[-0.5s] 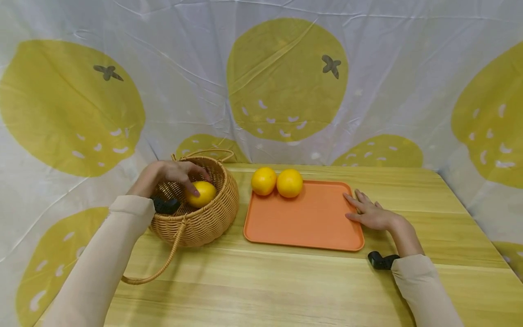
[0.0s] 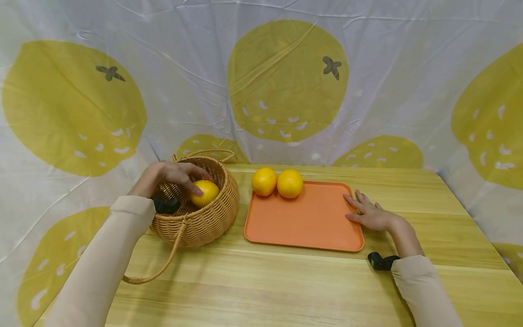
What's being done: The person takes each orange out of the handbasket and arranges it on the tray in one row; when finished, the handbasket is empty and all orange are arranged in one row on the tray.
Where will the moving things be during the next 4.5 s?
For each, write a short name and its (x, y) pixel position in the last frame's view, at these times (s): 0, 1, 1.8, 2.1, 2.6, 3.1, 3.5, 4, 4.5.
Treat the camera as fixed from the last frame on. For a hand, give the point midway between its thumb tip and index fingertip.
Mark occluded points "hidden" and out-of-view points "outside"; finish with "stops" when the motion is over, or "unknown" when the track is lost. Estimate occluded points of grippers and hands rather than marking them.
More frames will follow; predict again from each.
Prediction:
orange: (204, 193) (204, 192) (202, 192) (203, 192) (203, 193) (204, 194) (199, 194) (199, 193) (192, 174)
left hand: (203, 188) (204, 189) (203, 191) (204, 191) (205, 189) (205, 189) (202, 189) (201, 187) (198, 168)

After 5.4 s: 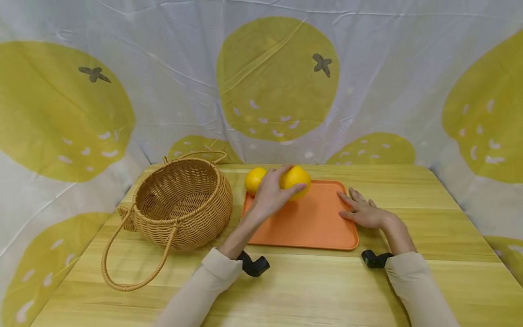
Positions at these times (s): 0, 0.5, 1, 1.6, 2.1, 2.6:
orange: (295, 182) (322, 192) (322, 191) (318, 190) (316, 189) (311, 187)
left hand: (295, 175) (322, 186) (320, 186) (316, 186) (313, 186) (306, 182)

